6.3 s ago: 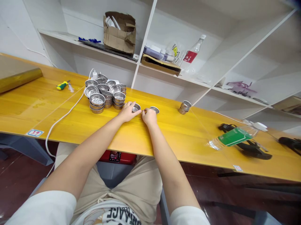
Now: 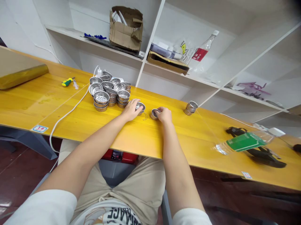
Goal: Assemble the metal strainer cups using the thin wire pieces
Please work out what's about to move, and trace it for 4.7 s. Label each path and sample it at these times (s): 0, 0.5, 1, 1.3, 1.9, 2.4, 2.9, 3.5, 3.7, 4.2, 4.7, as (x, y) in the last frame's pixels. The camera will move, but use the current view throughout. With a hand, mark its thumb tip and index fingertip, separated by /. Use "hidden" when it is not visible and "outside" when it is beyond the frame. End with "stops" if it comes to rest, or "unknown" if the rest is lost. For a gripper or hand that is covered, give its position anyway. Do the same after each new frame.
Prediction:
perforated metal strainer cup: (155, 114) (145, 107) (143, 107) (144, 107) (145, 105) (140, 102) (140, 104) stops
thin curved wire handle: hidden hidden hidden hidden (151, 107) (153, 110) (149, 113) (147, 115) stops
left hand: (141, 107)/(140, 101) (145, 114)/(149, 99) (143, 110)/(146, 100) (143, 110)/(148, 99) (146, 110)/(148, 98) (144, 107)/(140, 95) (143, 109)/(140, 99) (143, 110)/(138, 97) (143, 110)/(139, 97) (144, 107)/(141, 98) (140, 101)/(132, 107)
right hand: (155, 111)/(156, 111) (149, 103)/(148, 102) (142, 104)/(145, 112) (144, 103)/(149, 111) (155, 96)/(157, 107) (157, 103)/(154, 105) (152, 106)/(149, 108) (149, 113)/(147, 113) (149, 113)/(147, 114) (159, 106)/(158, 108) (148, 114)/(150, 115)

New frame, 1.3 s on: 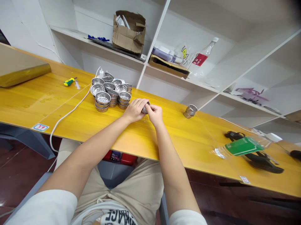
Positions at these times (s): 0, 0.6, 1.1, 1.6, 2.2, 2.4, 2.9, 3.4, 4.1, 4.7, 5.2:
perforated metal strainer cup: (145, 109) (146, 107) (142, 103) (141, 106) (141, 106) (141, 106) (142, 106) (142, 106) (142, 106) (145, 110) (143, 109)
thin curved wire handle: hidden (153, 109) (155, 112) (150, 115) (148, 117) (148, 117) (149, 118) (148, 117) (150, 118) (157, 110) (155, 110)
left hand: (144, 111)/(149, 101) (147, 112)/(149, 100) (145, 108)/(142, 97) (144, 111)/(141, 101) (144, 112)/(140, 99) (143, 112)/(140, 99) (145, 108)/(142, 100) (142, 103)/(134, 108) (144, 111)/(142, 101) (148, 114)/(146, 105) (146, 114)/(144, 104)
right hand: (145, 104)/(150, 113) (156, 99)/(158, 110) (158, 105)/(155, 107) (153, 108)/(150, 110) (150, 115)/(148, 115) (149, 115)/(148, 115) (160, 108)/(159, 110) (149, 116)/(151, 117) (151, 117)/(152, 118) (157, 109)/(157, 108) (157, 106)/(155, 105)

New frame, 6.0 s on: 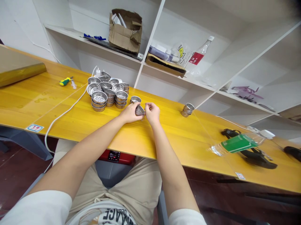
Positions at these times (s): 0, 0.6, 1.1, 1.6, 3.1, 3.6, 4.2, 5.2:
perforated metal strainer cup: (135, 100) (135, 100) (135, 100) (135, 100) (136, 105) (136, 105) (137, 105) (138, 107)
perforated metal strainer cup: (140, 111) (139, 111) (138, 111) (139, 110) (151, 112) (153, 112) stops
left hand: (142, 116)/(141, 104) (142, 117)/(142, 104) (143, 117)/(142, 105) (142, 116)/(142, 102) (136, 110)/(136, 108) (136, 110)/(135, 108) (137, 110)/(136, 109) (138, 111)/(135, 110)
right hand: (146, 105)/(144, 105) (145, 107)/(143, 106) (143, 107)/(142, 108) (143, 107)/(145, 107) (154, 108)/(154, 110) (146, 117)/(145, 117) (145, 113)/(145, 113) (142, 108)/(142, 110)

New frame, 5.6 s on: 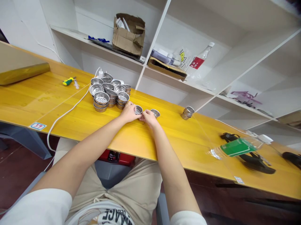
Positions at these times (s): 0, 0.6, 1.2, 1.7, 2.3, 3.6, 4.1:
perforated metal strainer cup: (138, 110) (139, 109) (140, 111) (141, 113) (140, 112) (141, 109) (151, 106)
thin curved wire handle: (142, 117) (143, 118) (156, 103) (148, 106) (144, 107) (143, 109) hidden
left hand: (141, 116)/(135, 111) (142, 114)/(137, 109) (142, 116)/(141, 103) (143, 119)/(143, 104) stops
right hand: (142, 113)/(143, 113) (142, 113)/(144, 112) (158, 104)/(154, 105) (149, 106)/(147, 104) (145, 107)/(142, 107) (142, 110)/(144, 110) (154, 109)/(153, 111)

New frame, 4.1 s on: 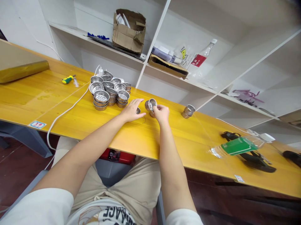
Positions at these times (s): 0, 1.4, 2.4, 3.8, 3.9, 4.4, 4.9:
perforated metal strainer cup: (151, 105) (155, 109) (158, 110) stops
thin curved wire handle: hidden (144, 120) (148, 109) (142, 111) hidden hidden hidden
left hand: (144, 114)/(144, 101) (139, 115)/(138, 105) (143, 117)/(140, 106) (142, 121)/(142, 112) stops
right hand: (154, 107)/(153, 110) (152, 108)/(152, 113) (148, 105)/(148, 104) (143, 110)/(141, 110) stops

